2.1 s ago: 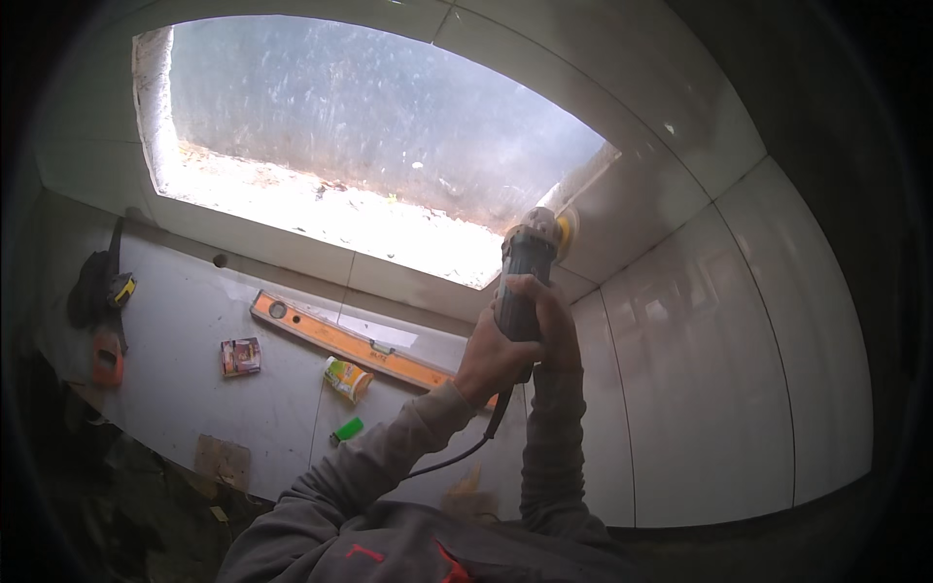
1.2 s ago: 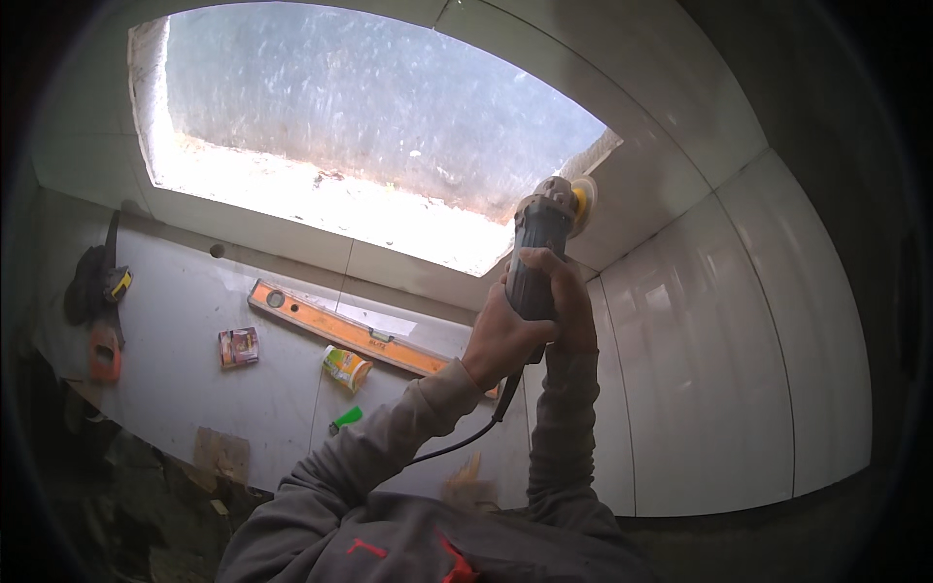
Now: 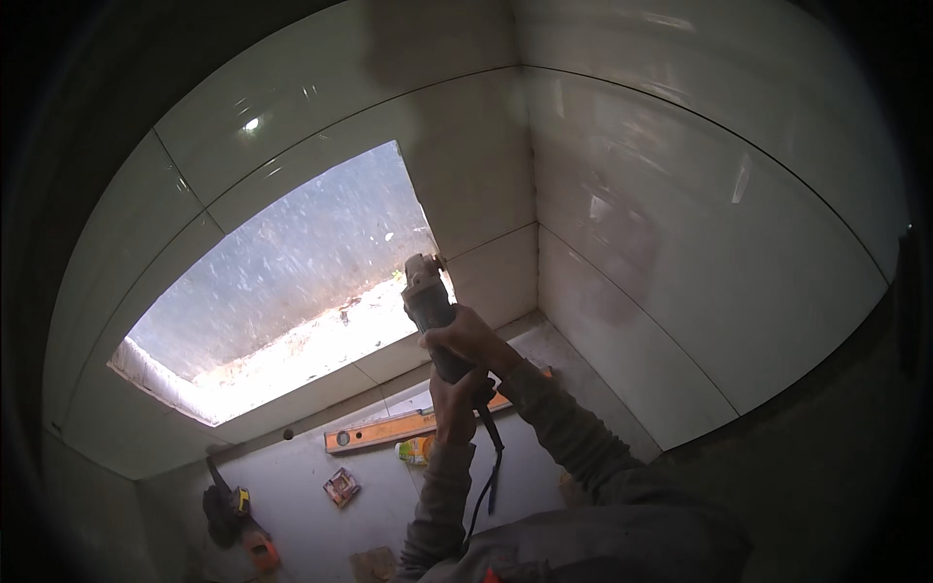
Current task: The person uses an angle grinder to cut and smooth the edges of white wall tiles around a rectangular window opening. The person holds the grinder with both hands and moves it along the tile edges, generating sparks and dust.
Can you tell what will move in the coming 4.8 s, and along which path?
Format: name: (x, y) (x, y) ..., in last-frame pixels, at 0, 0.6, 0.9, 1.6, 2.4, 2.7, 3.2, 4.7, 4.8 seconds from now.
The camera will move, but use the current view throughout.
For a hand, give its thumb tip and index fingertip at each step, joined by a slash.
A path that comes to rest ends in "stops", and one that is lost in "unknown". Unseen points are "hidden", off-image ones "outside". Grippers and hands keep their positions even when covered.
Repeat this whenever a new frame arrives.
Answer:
dark corded angle grinder: (434, 315) (436, 308) (437, 308) (435, 305) (426, 291) stops
left hand: (477, 366)/(472, 357) (480, 359)/(468, 347) (480, 358)/(470, 346) (475, 356)/(467, 344) (470, 345)/(463, 335) stops
right hand: (423, 343)/(429, 332) (426, 335)/(432, 327) (427, 334)/(433, 325) (425, 331)/(428, 318) (415, 316)/(418, 310) stops

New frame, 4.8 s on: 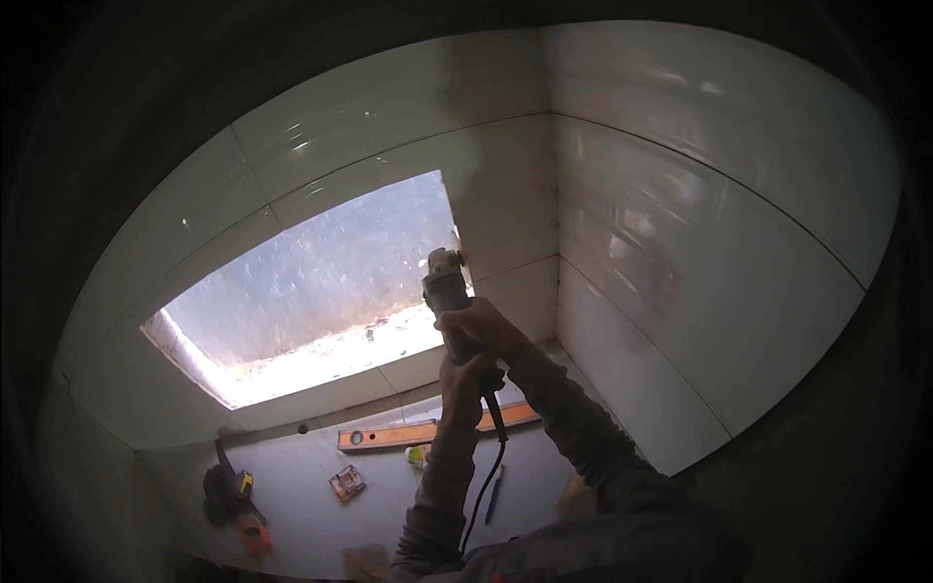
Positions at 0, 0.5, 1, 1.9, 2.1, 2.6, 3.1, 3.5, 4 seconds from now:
left hand: (491, 352)/(487, 347) (492, 349)/(492, 345) (492, 345)/(493, 343) (499, 337)/(495, 331) (498, 337)/(494, 329) (498, 333)/(493, 326) (498, 331)/(492, 325) stops
right hand: (441, 324)/(446, 325) (445, 318)/(448, 319) (447, 313)/(451, 317) (454, 303)/(459, 308) (451, 303)/(455, 308) (451, 301)/(458, 307) (452, 299)/(459, 306) (450, 298)/(459, 305) (451, 293)/(458, 299)

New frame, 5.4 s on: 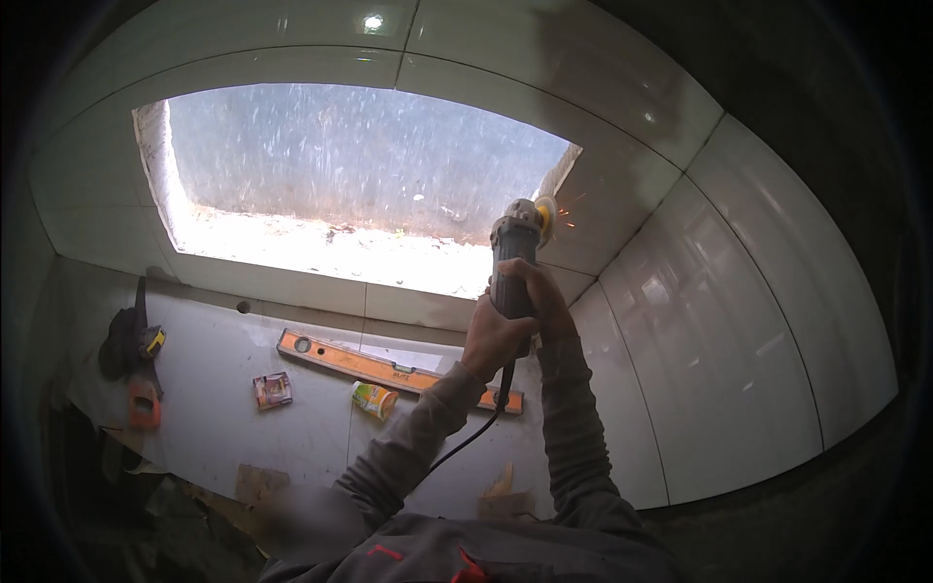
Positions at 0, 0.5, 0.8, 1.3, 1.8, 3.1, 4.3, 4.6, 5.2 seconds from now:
dark corded angle grinder: (513, 258) (515, 259) (494, 285) (514, 280) (516, 280) (520, 267) stops
left hand: (534, 319)/(523, 304) (535, 324)/(522, 310) (513, 347)/(500, 326) (528, 350)/(513, 325) (528, 350)/(511, 323) (534, 336)/(519, 315) stops
right hand: (507, 263)/(499, 271) (505, 268)/(498, 274) (483, 292)/(480, 295) (500, 290)/(495, 289) (501, 290)/(498, 288) unknown

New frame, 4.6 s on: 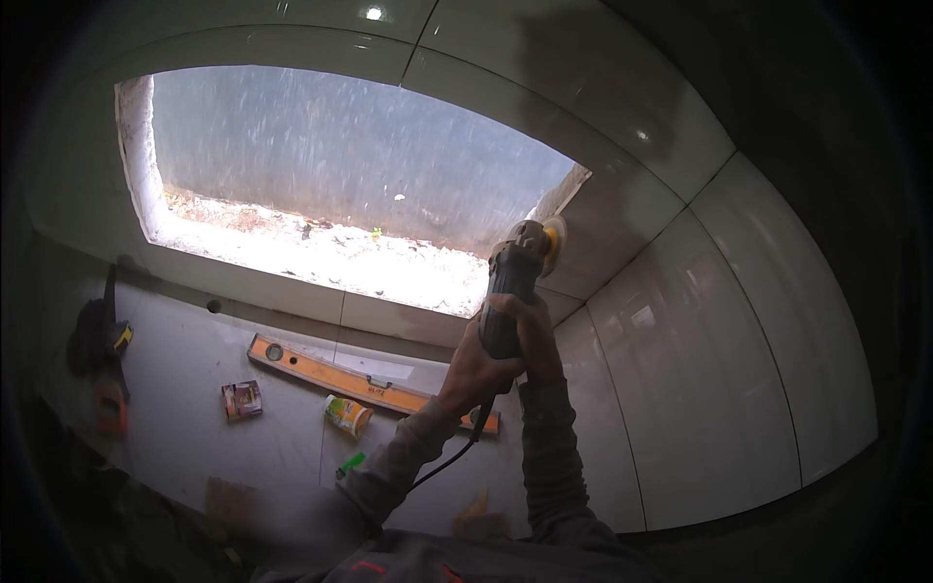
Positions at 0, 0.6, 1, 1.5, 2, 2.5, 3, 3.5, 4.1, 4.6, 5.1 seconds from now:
dark corded angle grinder: (512, 287) (514, 287) (514, 288) (515, 285) (515, 283) (517, 283) (518, 283) (519, 285) (507, 302) (486, 305) (490, 287)
left hand: (523, 360)/(507, 334) (525, 360)/(508, 333) (525, 360)/(510, 333) (526, 358)/(509, 328) (524, 356)/(509, 329) (528, 356)/(513, 329) (529, 357)/(515, 328) (532, 360)/(510, 324) (519, 372)/(500, 347) (500, 375)/(485, 350) (501, 363)/(486, 337)
right hand: (497, 298)/(494, 291) (498, 297)/(495, 292) (498, 297)/(495, 291) (501, 295)/(497, 292) (502, 292)/(498, 291) (504, 292)/(499, 291) (505, 292)/(500, 291) (505, 294)/(501, 294) (493, 314)/(489, 310) (457, 320)/(461, 304) (464, 307)/(465, 288)

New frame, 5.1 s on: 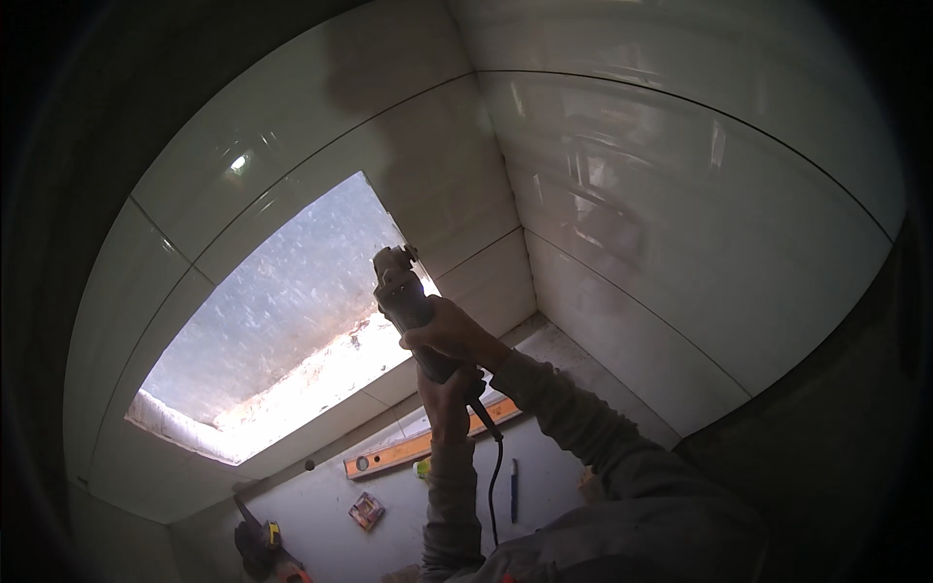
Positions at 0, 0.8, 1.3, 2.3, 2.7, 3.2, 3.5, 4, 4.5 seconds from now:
dark corded angle grinder: (413, 312) (408, 309) (404, 300) (403, 299) (401, 298) (403, 308) (402, 303) stops
left hand: (468, 361)/(450, 347) (459, 359)/(448, 345) (457, 355)/(445, 337) (453, 354)/(443, 337) (447, 351)/(442, 336) (453, 362)/(446, 348) (456, 358)/(447, 343) (450, 354)/(442, 338) (449, 351)/(440, 336)

